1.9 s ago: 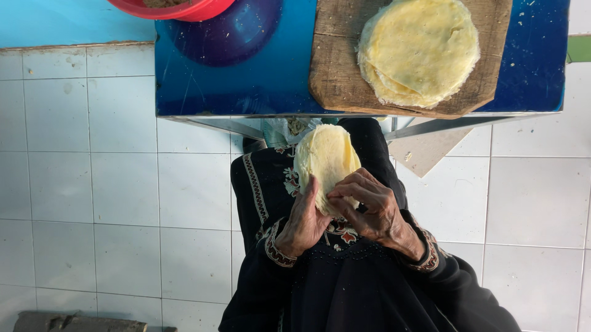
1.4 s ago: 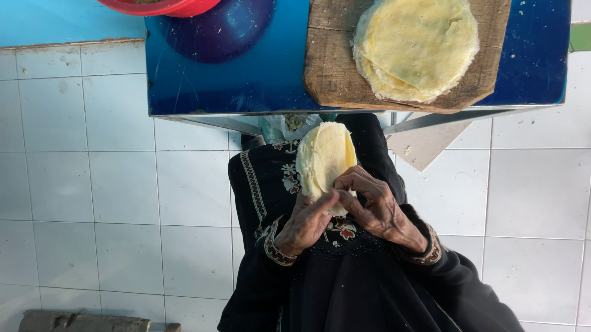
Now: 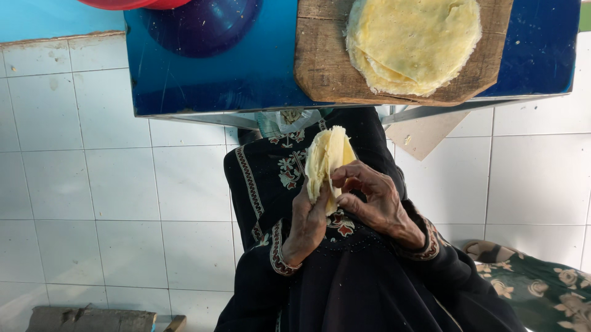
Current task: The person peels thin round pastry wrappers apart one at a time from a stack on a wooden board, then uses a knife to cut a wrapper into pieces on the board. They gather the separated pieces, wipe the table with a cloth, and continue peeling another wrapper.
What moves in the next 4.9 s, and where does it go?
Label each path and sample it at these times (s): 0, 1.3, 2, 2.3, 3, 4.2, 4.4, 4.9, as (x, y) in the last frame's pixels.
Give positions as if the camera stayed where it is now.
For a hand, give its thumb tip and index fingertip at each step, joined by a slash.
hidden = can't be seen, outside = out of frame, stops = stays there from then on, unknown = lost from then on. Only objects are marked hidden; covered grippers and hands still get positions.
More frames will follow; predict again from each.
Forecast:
left hand: (325, 188)/(333, 173) (335, 189)/(329, 170) (319, 188)/(321, 171) (321, 189)/(321, 176) (319, 190)/(321, 174) (319, 185)/(323, 171) (335, 191)/(325, 174) (326, 190)/(328, 177)
right hand: (341, 196)/(335, 179) (340, 188)/(336, 182) (342, 188)/(335, 181) (342, 192)/(334, 184) (340, 187)/(334, 182) (342, 186)/(336, 179) (341, 186)/(335, 179) (336, 185)/(335, 180)

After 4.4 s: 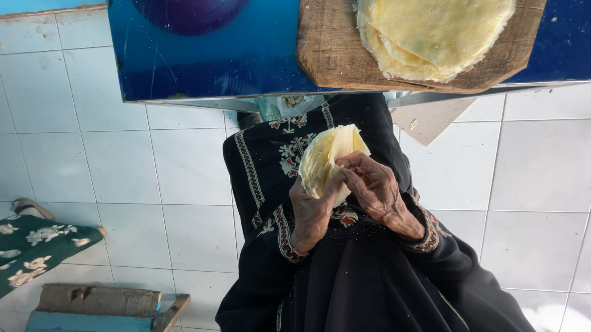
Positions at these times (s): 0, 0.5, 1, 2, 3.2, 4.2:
left hand: (338, 179)/(328, 161) (329, 177)/(331, 164) (328, 175)/(328, 165) (330, 173)/(322, 161) (332, 161)/(316, 144) (334, 165)/(333, 155)
right hand: (344, 174)/(338, 167) (339, 173)/(338, 168) (340, 167)/(339, 160) (334, 176)/(338, 164) (341, 164)/(341, 152) (348, 166)/(344, 162)

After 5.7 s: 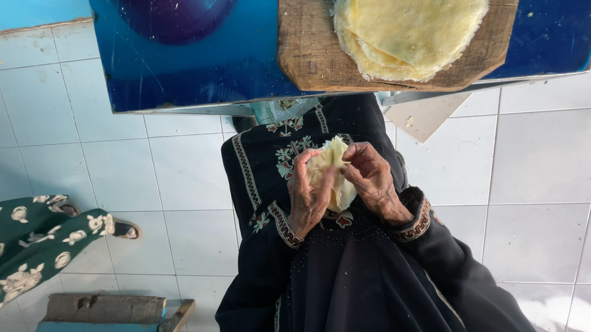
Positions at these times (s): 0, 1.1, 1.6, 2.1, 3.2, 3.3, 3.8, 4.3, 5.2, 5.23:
small bunch of thin round pastry wrappers: (331, 172) (332, 158) (337, 162) (335, 164) (339, 168) (336, 168) (334, 163) (337, 168) stops
left hand: (330, 168)/(314, 152) (337, 162)/(315, 143) (342, 170)/(328, 156) (343, 174)/(321, 150) (333, 166)/(324, 160) (344, 176)/(323, 162) (330, 163)/(323, 159) (340, 171)/(326, 160) (332, 167)/(326, 161) (335, 170)/(327, 162)

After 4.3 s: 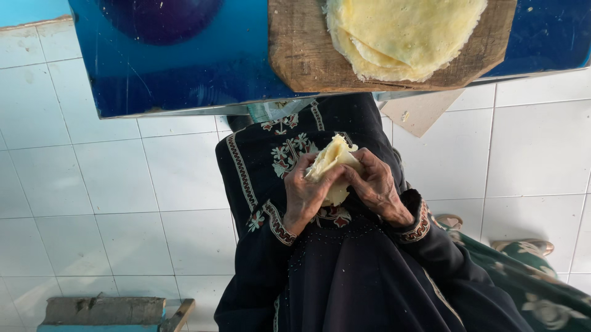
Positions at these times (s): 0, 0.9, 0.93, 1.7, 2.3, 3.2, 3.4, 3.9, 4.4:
left hand: (337, 170)/(322, 159) (328, 165)/(322, 160) (331, 168)/(324, 160) (332, 167)/(325, 160) (325, 163)/(325, 165) (300, 154)/(304, 156) (310, 156)/(310, 156) (322, 160)/(321, 158) (315, 160)/(317, 155)
right hand: (344, 171)/(345, 165) (351, 164)/(344, 157) (348, 168)/(343, 158) (341, 173)/(339, 162) (354, 158)/(346, 155) (347, 160)/(336, 154) (347, 164)/(335, 152) (350, 162)/(342, 159) (353, 154)/(341, 150)

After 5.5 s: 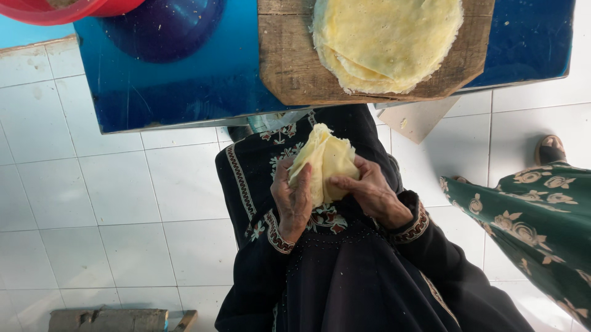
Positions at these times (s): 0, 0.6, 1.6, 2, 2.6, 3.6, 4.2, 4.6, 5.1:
small bunch of thin round pastry wrappers: (322, 166) (317, 168) (296, 188) (287, 188) (274, 181) (298, 157) (313, 158) (309, 159) (287, 156)
thin pale yellow pastry wrapper: hidden hidden (366, 182) (389, 179) (411, 82) (405, 10) stops
left hand: (304, 165)/(303, 160) (291, 157)/(294, 154) (282, 173)/(285, 169) (267, 173)/(275, 169) (261, 167)/(271, 161) (283, 168)/(274, 139) (320, 171)/(308, 149) (287, 171)/(293, 157) (273, 180)/(271, 166)
right hand: (337, 176)/(329, 155) (342, 176)/(334, 166) (385, 182)/(376, 173) (418, 183)/(408, 169) (466, 79)/(460, 68) (303, 185)/(308, 155) (317, 176)/(319, 158) (346, 150)/(337, 151) (349, 149)/(334, 139)

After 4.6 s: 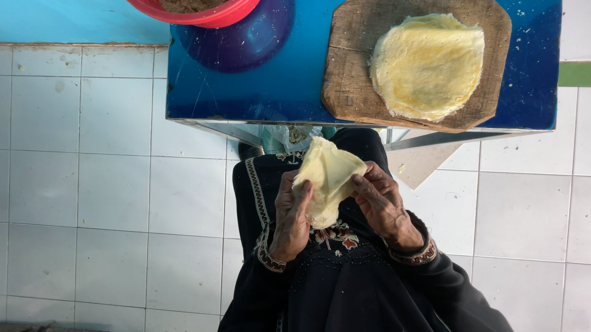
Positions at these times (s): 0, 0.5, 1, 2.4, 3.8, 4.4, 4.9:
small bunch of thin round pastry wrappers: (324, 181) (306, 173) (277, 172) (259, 82) stops
thin pale yellow pastry wrapper: hidden (342, 174) (342, 172) (419, 83) (420, 67) stops
left hand: (306, 186)/(310, 176) (291, 193)/(290, 180) (262, 197)/(252, 170) (390, 83)/(387, 66) (276, 96)/(223, 69) (275, 99)/(222, 68) (256, 101)/(206, 73)
right hand: (360, 176)/(352, 177) (363, 176)/(348, 166) (375, 172)/(365, 163) (439, 81)/(431, 78) (481, 51)/(478, 44) (470, 52)/(467, 50) (464, 53)/(462, 41)

